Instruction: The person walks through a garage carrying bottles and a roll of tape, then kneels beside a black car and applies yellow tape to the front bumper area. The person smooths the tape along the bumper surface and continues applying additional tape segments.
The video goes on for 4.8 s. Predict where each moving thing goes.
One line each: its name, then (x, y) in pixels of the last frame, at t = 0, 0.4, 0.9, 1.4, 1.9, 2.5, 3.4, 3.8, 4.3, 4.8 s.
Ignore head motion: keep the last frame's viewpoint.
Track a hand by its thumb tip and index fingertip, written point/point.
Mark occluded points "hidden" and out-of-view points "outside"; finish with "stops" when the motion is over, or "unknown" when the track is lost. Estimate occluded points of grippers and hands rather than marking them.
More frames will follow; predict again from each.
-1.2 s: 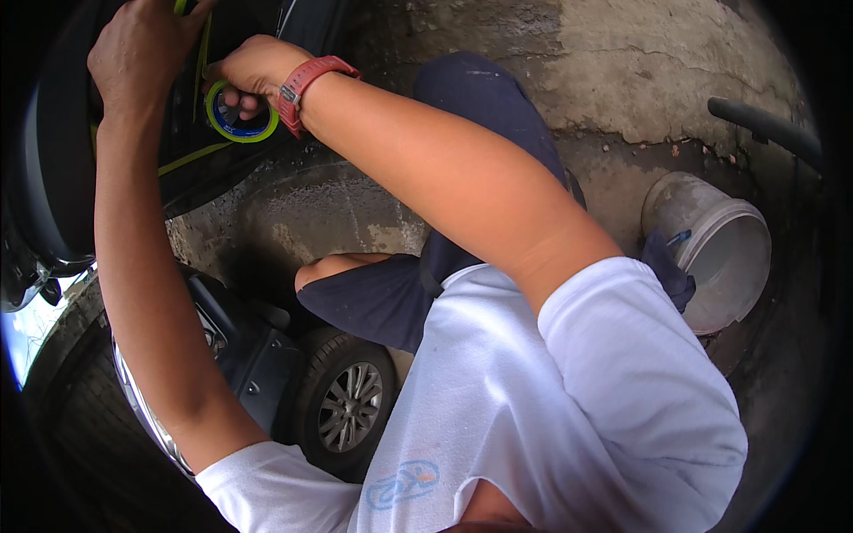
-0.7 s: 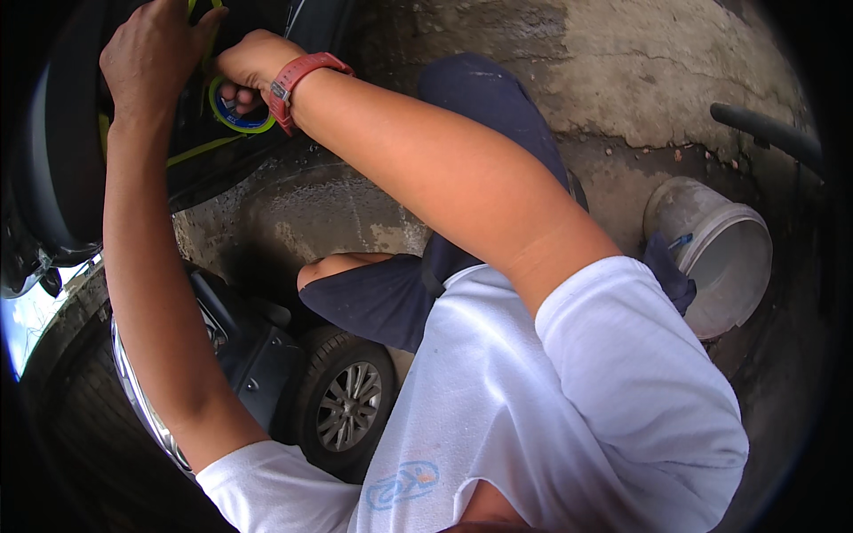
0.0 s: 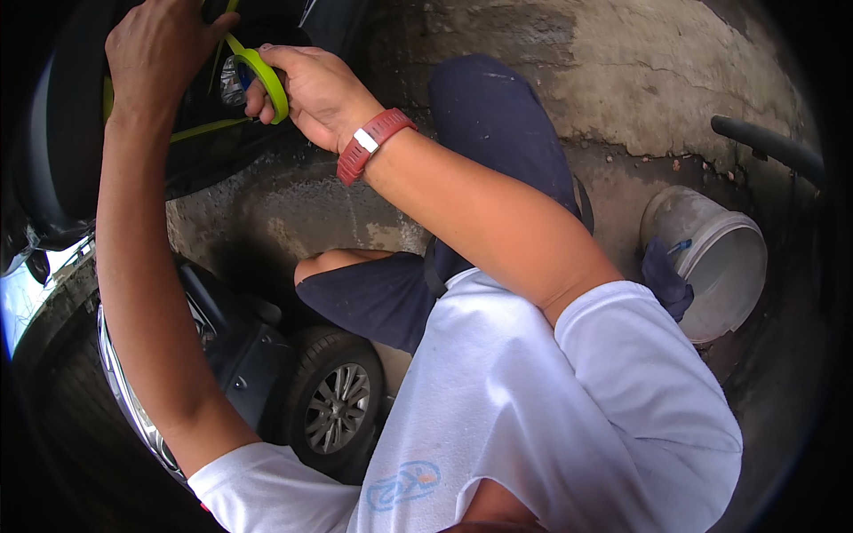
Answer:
roll of yellow masking tape: (261, 85) (248, 137) (269, 90) (299, 36) (256, 27) (280, 40) (281, 40) (281, 40) (285, 43) (307, 12)
left hand: (221, 14)/outside (220, 35)/outside (184, 62)/outside (208, 51)/(192, 3) outside/(215, 3) outside outside outside outside outside
right hand: (256, 53)/(240, 73) (216, 99)/(212, 111) (221, 86)/(221, 91) (286, 44)/(309, 4) (246, 34)/(258, 3) outside/(247, 12) outside/(248, 12) outside/(250, 13) outside/(249, 13) (283, 12)/(297, 1)

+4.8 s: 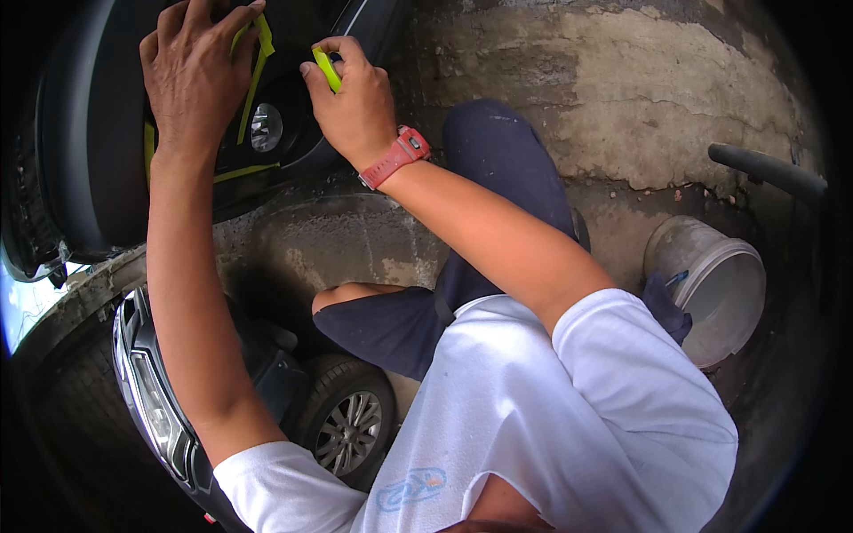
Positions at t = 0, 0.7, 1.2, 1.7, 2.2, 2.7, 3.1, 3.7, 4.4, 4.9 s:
roll of yellow masking tape: (328, 69) (346, 17) (328, 48) (422, 126) (434, 129) (449, 125) (451, 125) (416, 220) (428, 243) (428, 243)
left hand: (251, 27)/(253, 5) (257, 25)/(254, 2) (259, 32)/(257, 2) (256, 48)/(262, 4) (253, 62)/(256, 15) (258, 57)/(262, 10) (351, 126)/(328, 81) (417, 219)/(407, 212) (424, 216)/(419, 215) (428, 215)/(423, 217)
right hand: (306, 69)/(319, 58) (276, 51)/(281, 44) (275, 89)/(274, 76) (391, 160)/(387, 143) (407, 160)/(405, 147) (422, 153)/(419, 142) (443, 152)/(432, 117) (416, 243)/(396, 179) (403, 260)/(393, 219) (408, 267)/(398, 230)

